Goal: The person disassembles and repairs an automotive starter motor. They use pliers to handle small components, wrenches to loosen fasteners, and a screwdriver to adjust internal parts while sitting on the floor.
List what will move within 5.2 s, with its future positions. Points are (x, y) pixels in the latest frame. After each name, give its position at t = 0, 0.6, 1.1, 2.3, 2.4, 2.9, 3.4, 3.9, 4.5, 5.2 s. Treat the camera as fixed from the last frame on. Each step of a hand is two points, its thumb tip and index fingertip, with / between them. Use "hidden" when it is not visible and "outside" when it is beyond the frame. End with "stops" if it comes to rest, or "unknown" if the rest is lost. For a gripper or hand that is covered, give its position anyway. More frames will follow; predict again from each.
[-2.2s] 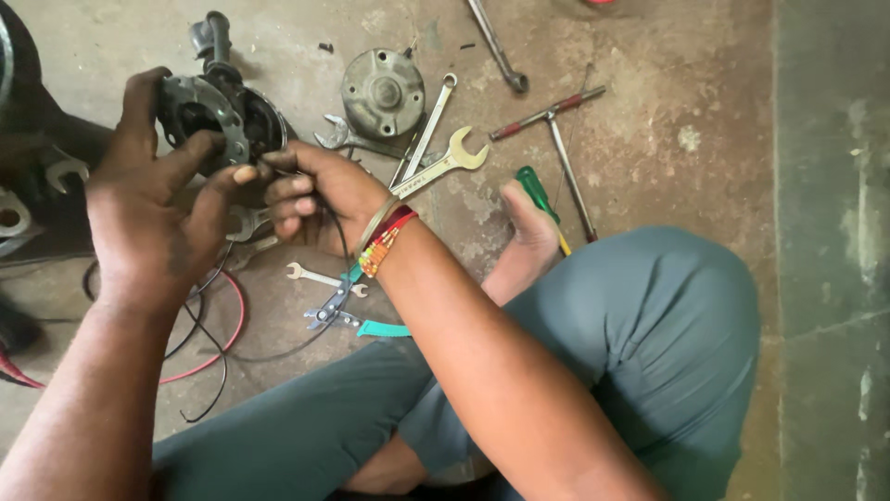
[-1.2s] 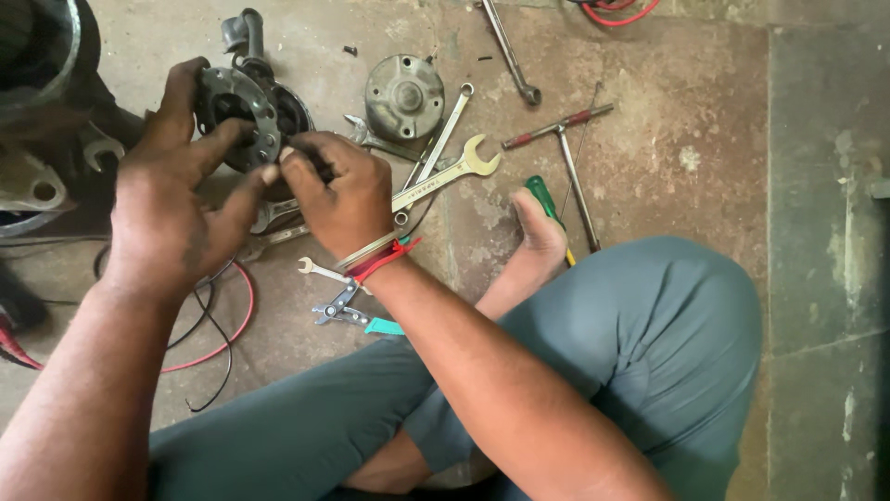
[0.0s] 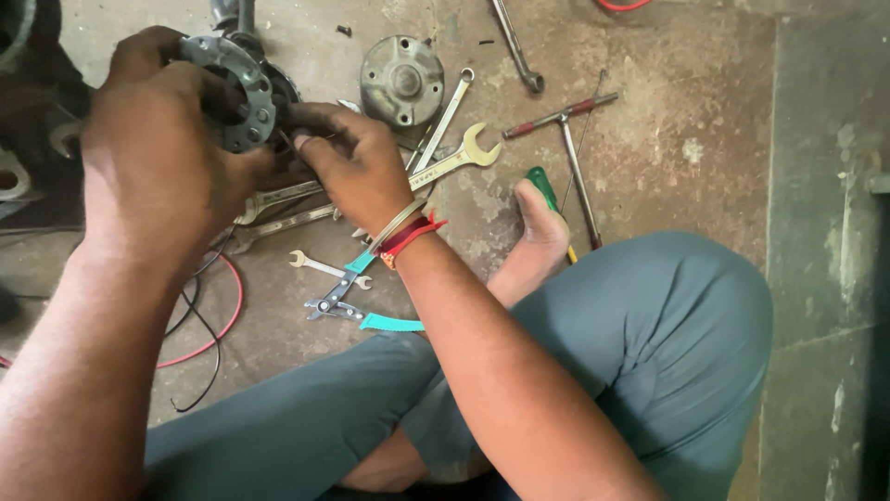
black starter motor housing with brush holder plate: (243, 97) (244, 94) (233, 100) (237, 122) (238, 127) (229, 135) (236, 125) (225, 117) (192, 129) (140, 162)
short black wire: (288, 143) (289, 145) (331, 204) (331, 204) (331, 204) (331, 204) (331, 204) (331, 204) (298, 153) hidden
left hand: (263, 154)/(224, 104) (269, 150)/(233, 93) (273, 161)/(226, 106) (190, 145)/(115, 73) (189, 145)/(125, 84) (170, 125)/(120, 86) (177, 135)/(159, 123) (184, 138)/(174, 129) (249, 207)/(236, 179) (219, 214)/(216, 165)
right hand: (302, 141)/(289, 113) (303, 145)/(286, 110) (275, 116)/(274, 71) (282, 134)/(154, 111) (291, 139)/(164, 116) (285, 144)/(186, 119) (288, 170)/(238, 114) (268, 166)/(253, 112) (274, 151)/(216, 110) (202, 195)/(168, 112)

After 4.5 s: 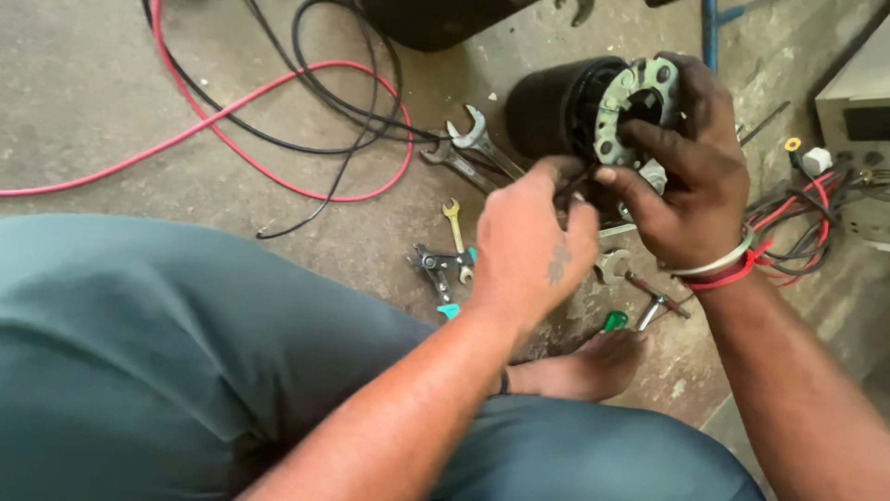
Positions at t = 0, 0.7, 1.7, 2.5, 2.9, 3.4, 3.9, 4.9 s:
black starter motor housing with brush holder plate: (584, 109) (577, 96) (567, 110) (559, 120) (557, 124) (565, 123) (576, 127) (590, 132)
short black wire: (573, 185) hidden hidden hidden hidden hidden hidden (591, 221)
left hand: (580, 197)/(578, 168) (582, 184)/(590, 150) (588, 167)/(600, 157) (581, 172)/(595, 165) (573, 175)/(587, 174) (571, 175)/(581, 177) (590, 183)/(593, 178) (591, 171)/(596, 196)
right hand: (598, 178)/(627, 128) (611, 171)/(658, 113) (640, 154)/(660, 117) (621, 170)/(638, 139) (612, 172)/(631, 151) (611, 170)/(624, 153) (610, 169)/(621, 156) (607, 177)/(614, 149)

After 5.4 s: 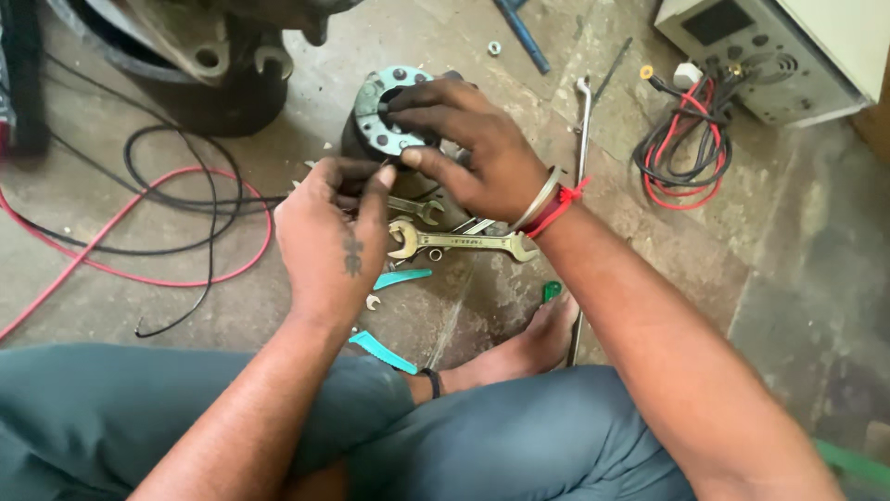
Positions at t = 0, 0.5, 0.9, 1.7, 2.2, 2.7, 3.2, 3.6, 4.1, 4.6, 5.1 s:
black starter motor housing with brush holder plate: (387, 117) (401, 115) (409, 108) (415, 104) (413, 114) (428, 131) (432, 134) (434, 133) (432, 141) stops
short black wire: (388, 164) (384, 241) (410, 227) (270, 324) stops
yellow-sleeved screwdriver shaft: hidden hidden hidden hidden hidden hidden (549, 384) (549, 384) (547, 373) (648, 390) (657, 356)
green screwdriver handle: (551, 291) (551, 291) (551, 291) (551, 291) (551, 291) (551, 291) (551, 291) (551, 291) (553, 293) (577, 280) (554, 289)
left hand: (385, 170)/(374, 175) (395, 164)/(414, 176) (395, 165)/(383, 158) (295, 223)/(266, 220) (385, 225)/(336, 58) (400, 138)/(404, 103) (408, 124)/(414, 97) (397, 171)/(422, 115) (394, 164)/(423, 109) (396, 169)/(425, 111) (392, 171)/(419, 113)
right hand: (409, 158)/(397, 114) (424, 165)/(411, 68) (426, 157)/(414, 66) (423, 150)/(417, 96) (421, 144)/(424, 97) (492, 142)/(507, 96) (520, 267)/(521, 256) (540, 292)/(553, 276) (543, 291)/(543, 265) (573, 293)/(567, 266) (575, 312)/(563, 296)

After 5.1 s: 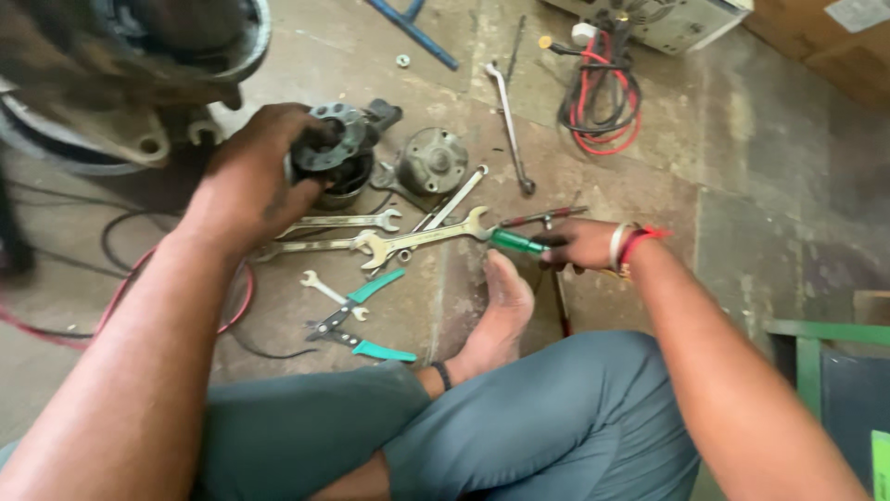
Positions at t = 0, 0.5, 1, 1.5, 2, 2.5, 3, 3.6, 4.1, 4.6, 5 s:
black starter motor housing with brush holder plate: (335, 150) (329, 145) (332, 142) (323, 143) (317, 137) (316, 121) (314, 116) (321, 106) (328, 95) (322, 112) (330, 108)
yellow-sleeved screwdriver shaft: (619, 270) (713, 270) (735, 284) (722, 324) (402, 404) (187, 268) (362, 374) (328, 277) (330, 329) (286, 190) (330, 144)
green screwdriver handle: (517, 242) (515, 241) (540, 272) (451, 257) stops
left hand: (315, 189)/(318, 132) (329, 193)/(316, 128) (332, 185)/(313, 125) (335, 196)/(309, 133) (321, 191)/(306, 130) (327, 179)/(305, 119) (326, 175)/(304, 117) (315, 155)/(304, 115) (313, 133)/(310, 115) (313, 151)/(315, 125) (303, 129)/(312, 111)
right hand: (546, 256)/(534, 247) (550, 237)/(580, 268) (576, 268)/(565, 264) (551, 263)/(545, 244) (359, 213)/(353, 190) (354, 198)/(334, 171) (354, 184)/(339, 169) (341, 158)/(345, 150) (327, 178)/(349, 170) (345, 152)/(347, 127) (370, 140)/(392, 122)

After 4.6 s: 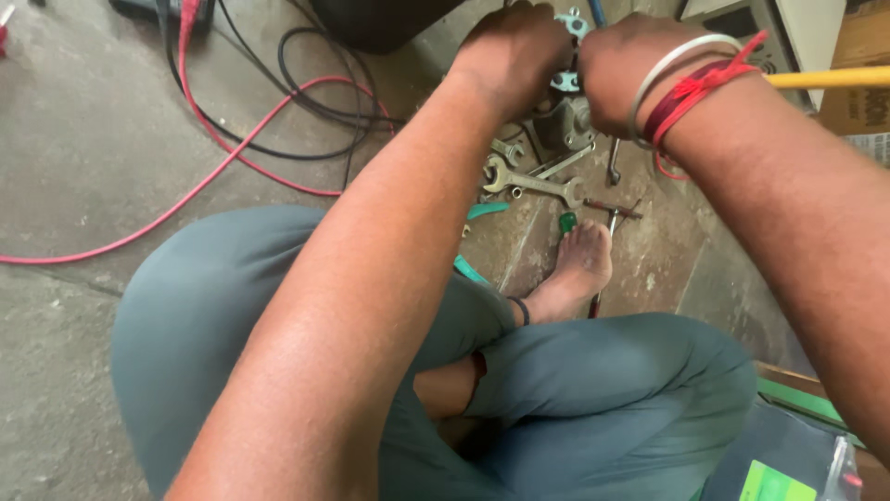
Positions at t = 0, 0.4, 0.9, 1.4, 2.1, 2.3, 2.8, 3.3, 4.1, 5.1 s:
black starter motor housing with brush holder plate: (567, 58) (581, 59) (550, 64) (552, 93) (546, 378) (494, 395) (502, 382) (507, 380) (493, 373) (487, 399)
yellow-sleeved screwdriver shaft: (814, 79) (800, 69) (607, 164) (593, 157) (688, 357) (622, 361) (703, 363) (547, 411) (654, 482) (637, 451)
left hand: (537, 87)/(548, 67) (546, 65)/(559, 54) (530, 110)/(541, 63) (543, 133)/(549, 82) (510, 346)/(494, 306) (495, 374)/(471, 337) (505, 388)/(485, 317) (510, 376)/(482, 320) (485, 369)/(471, 330) (544, 319)/(500, 312)
right hand: (611, 97)/(608, 79) (623, 97)/(633, 93) (586, 165)/(596, 142) (565, 157)/(568, 133) (554, 455)/(564, 285) (487, 454)/(507, 327) (651, 367)/(682, 316) (557, 434)/(543, 383) (505, 396)/(537, 373) (482, 377)/(518, 363)

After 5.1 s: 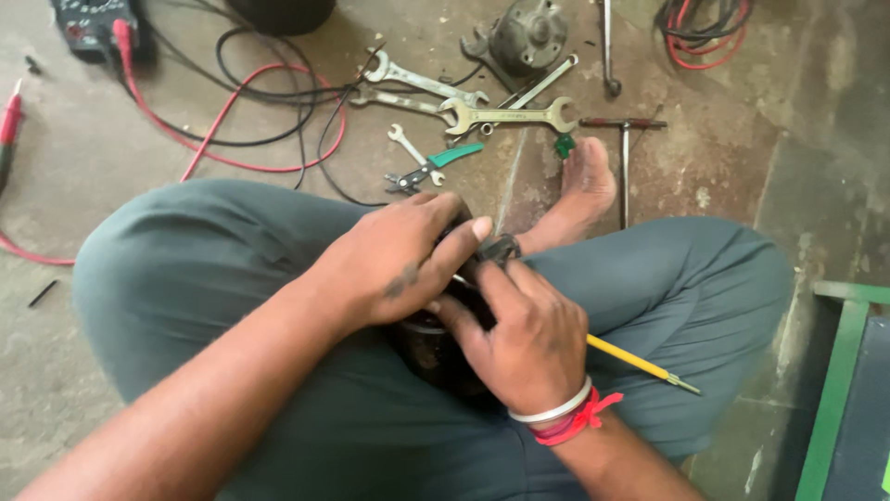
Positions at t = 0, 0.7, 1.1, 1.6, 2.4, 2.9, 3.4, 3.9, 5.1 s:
black starter motor housing with brush holder plate: (442, 320) (456, 300) (456, 302) (460, 309) (453, 318) (450, 314) (456, 308) stops
yellow-sleeved screwdriver shaft: (605, 348) (606, 353) (644, 413) (647, 446) (630, 407) (645, 389) (639, 351) (665, 346) (624, 344)
left hand: (482, 232)/(453, 235) (448, 219)/(459, 230) (448, 213)/(455, 227) (462, 213)/(471, 217) (448, 202)/(470, 221) (442, 196)/(459, 217) (447, 199)/(466, 219) (449, 196)/(462, 213) (427, 169)/(453, 213)
right hand: (432, 301)/(473, 281) (442, 301)/(472, 279) (494, 335)/(496, 309) (494, 336)/(496, 316) (498, 326)/(492, 292) (502, 316)/(494, 278) (504, 300)/(495, 268) (506, 300)/(503, 286) (473, 288)/(499, 268)

